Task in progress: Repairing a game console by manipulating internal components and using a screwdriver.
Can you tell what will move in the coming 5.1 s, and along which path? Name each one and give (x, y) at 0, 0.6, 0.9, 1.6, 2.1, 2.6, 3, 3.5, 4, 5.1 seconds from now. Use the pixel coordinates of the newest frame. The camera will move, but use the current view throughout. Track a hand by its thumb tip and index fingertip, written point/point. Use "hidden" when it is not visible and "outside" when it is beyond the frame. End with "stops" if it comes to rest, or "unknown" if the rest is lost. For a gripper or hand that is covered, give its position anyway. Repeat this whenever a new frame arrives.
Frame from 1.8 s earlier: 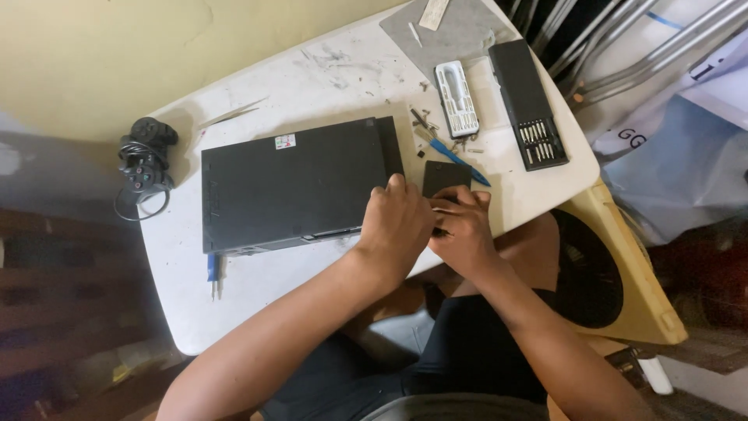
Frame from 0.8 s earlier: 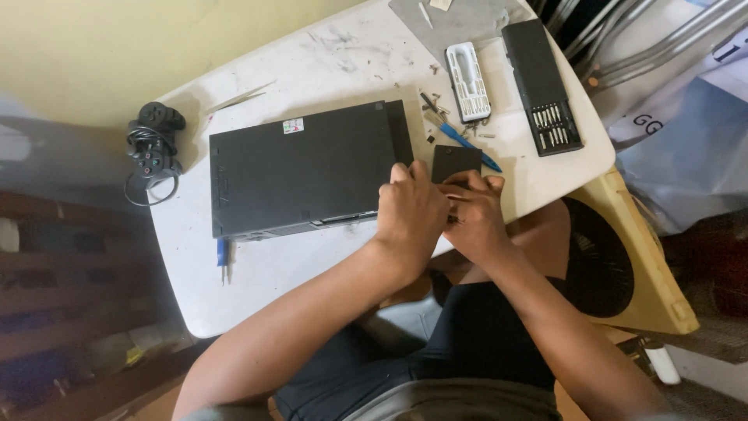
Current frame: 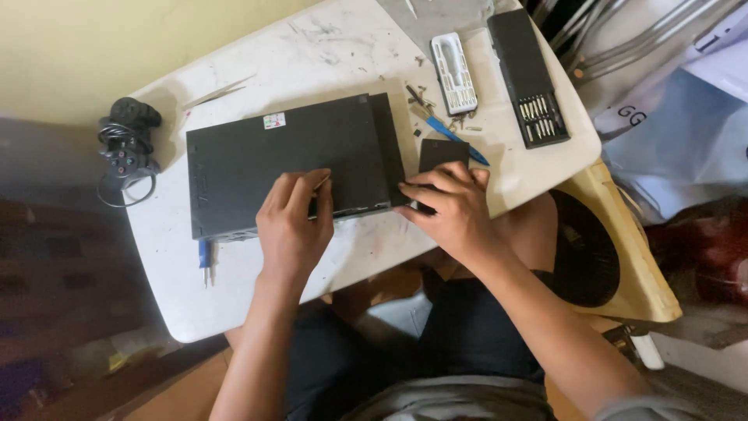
black game console: (292, 167) (274, 145) stops
small yellow and black screwdriver: (316, 191) (280, 163) (345, 227) (351, 223) (350, 222) (353, 224) (353, 223) (354, 222) hidden (352, 222)
left hand: (323, 182)/(327, 174) (290, 159)/(291, 153) (354, 223)/(351, 212) (355, 213)/(354, 211) (359, 213)/(354, 214) stops
right hand: (399, 204)/(402, 190) (380, 205)/(372, 203) (379, 207)/(377, 195) (380, 206)/(378, 198) (378, 207)/(375, 201) (379, 214)/(377, 194) (369, 213)/(384, 210) (372, 209)/(381, 207) (380, 211)/(381, 205) (379, 208)/(379, 203)

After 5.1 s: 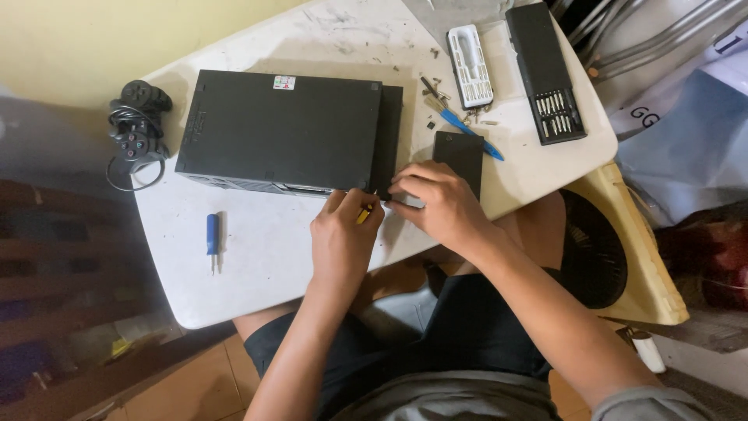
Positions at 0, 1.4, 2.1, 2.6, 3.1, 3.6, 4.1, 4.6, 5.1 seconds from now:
small yellow and black screwdriver: (365, 213) (370, 214) (359, 213) (349, 216) (346, 214) (346, 214) (351, 212) (353, 213) (336, 199)
left hand: (374, 205)/(371, 204) (377, 204)/(371, 208) (370, 218)/(365, 215) (370, 222)/(364, 219) (369, 220)/(362, 218) (367, 220)/(364, 217) (364, 218)/(364, 217) (365, 218)/(362, 216) (341, 201)/(340, 199)
right hand: (393, 200)/(392, 194) (389, 201)/(387, 191) (393, 204)/(384, 192) (393, 209)/(384, 191) (393, 210)/(381, 191) (394, 211)/(382, 191) (378, 209)/(371, 163) (379, 213)/(353, 181) (390, 164)/(363, 142)

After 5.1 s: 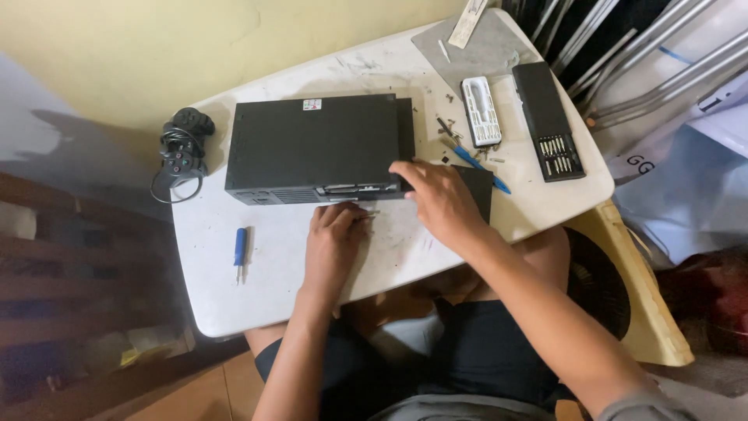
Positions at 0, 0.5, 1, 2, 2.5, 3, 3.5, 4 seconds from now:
black game console: (320, 149) (315, 130) stops
small yellow and black screwdriver: (359, 219) (328, 202) (328, 201) (328, 201) (328, 201) hidden hidden hidden
left hand: (363, 221)/(363, 219) (335, 207)/(331, 199) (348, 246)/(351, 234) (358, 246)/(358, 228) (342, 228)/(344, 213) (336, 210)/(339, 203) stops
right hand: (409, 190)/(387, 169) (410, 153)/(391, 125) (363, 252)/(363, 228) (366, 260)/(366, 237) (371, 265)/(366, 240) stops

